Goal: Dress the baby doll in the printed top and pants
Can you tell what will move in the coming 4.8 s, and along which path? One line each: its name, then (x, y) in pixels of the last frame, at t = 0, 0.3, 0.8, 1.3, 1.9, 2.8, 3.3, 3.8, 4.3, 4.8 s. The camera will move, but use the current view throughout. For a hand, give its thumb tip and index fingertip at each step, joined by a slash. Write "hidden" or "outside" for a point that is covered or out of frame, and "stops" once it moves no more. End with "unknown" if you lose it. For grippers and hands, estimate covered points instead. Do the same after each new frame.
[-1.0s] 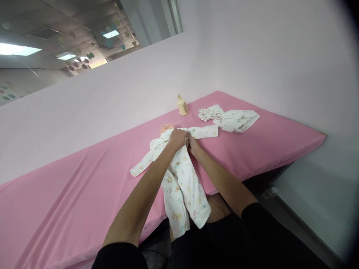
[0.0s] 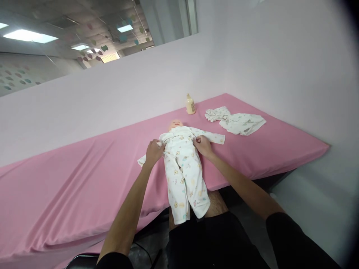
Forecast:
printed long-sleeved baby top: (179, 135) (178, 136) (174, 143) (175, 146) (174, 148) (174, 148) (174, 148) (174, 148) (180, 153) (180, 152)
left hand: (164, 144)/(159, 142) (166, 143)/(162, 144) (162, 159)/(164, 156) (163, 164)/(164, 158) (164, 167)/(164, 163) (164, 169)/(165, 165) (176, 167)/(177, 170) (168, 153)/(169, 157) (168, 140)/(174, 138) (168, 142)/(173, 138)
right hand: (194, 140)/(196, 142) (196, 141)/(199, 142) (184, 138)/(186, 135) (200, 147)/(198, 149) (207, 150)/(210, 155) (201, 159)/(205, 162) (186, 163)/(189, 168) (178, 143)/(183, 147) (170, 138)/(170, 134) (173, 136)/(171, 135)

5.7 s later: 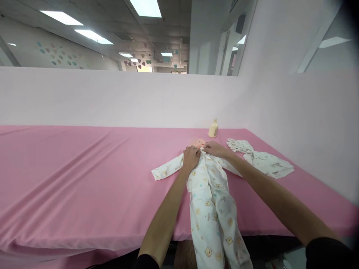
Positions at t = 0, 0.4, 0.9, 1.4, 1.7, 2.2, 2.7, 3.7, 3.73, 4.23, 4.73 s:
left hand: (200, 152)/(201, 154) (199, 150)/(199, 153) (198, 151)/(198, 155) (198, 152)/(197, 153) (205, 156)/(204, 152) (204, 156)/(205, 157) (205, 157)/(205, 160) (202, 155)/(197, 159) (202, 155)/(197, 159) (208, 166)/(206, 167) (205, 165)/(206, 169)
right hand: (204, 151)/(208, 152) (209, 148)/(211, 150) (205, 155)/(206, 154) (207, 156)/(205, 156) (206, 155)/(211, 158) (208, 158)/(211, 159) (209, 158)/(213, 158) (210, 165)/(210, 167) (210, 165)/(210, 167) (215, 164)/(217, 167) (213, 164)/(214, 168)

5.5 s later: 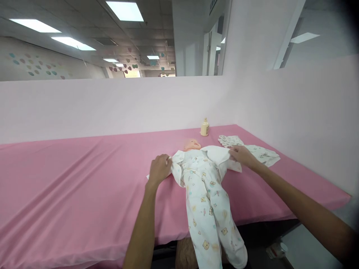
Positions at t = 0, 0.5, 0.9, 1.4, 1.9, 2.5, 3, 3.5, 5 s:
printed long-sleeved baby top: (213, 157) (176, 173) (170, 177) (168, 179) (168, 179) (169, 178) (169, 181) (169, 180) (224, 165)
left hand: (169, 159)/(170, 164) (177, 159)/(172, 158) (169, 153)/(169, 160) (175, 161)/(171, 161) (167, 167)/(161, 170) (166, 162)/(163, 167) (163, 167)/(160, 171) (169, 168)/(167, 169) (215, 156)/(212, 153)

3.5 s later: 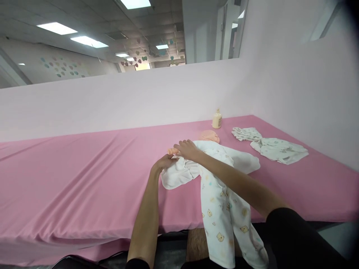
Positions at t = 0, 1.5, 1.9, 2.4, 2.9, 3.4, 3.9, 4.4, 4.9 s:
baby doll: (213, 153) (209, 154) stops
printed long-sleeved baby top: (179, 173) (237, 159) (239, 156) (239, 162) (242, 163) (246, 162) (248, 162) (245, 160) (248, 157)
left hand: (179, 161)/(177, 162) (227, 149)/(224, 147) (223, 151)/(223, 145) (229, 156)/(230, 152) (229, 153)/(231, 151) (232, 154)/(233, 150) (235, 155)/(234, 149) (232, 152)/(234, 150) (236, 150)/(238, 147)
right hand: (176, 153)/(177, 148) (257, 152)/(260, 155) (278, 139)/(277, 142) (253, 151)/(255, 150) (253, 153)/(254, 158) (255, 158)/(261, 162) (258, 158)/(267, 161) (249, 149)/(251, 151) (257, 146)/(259, 149)

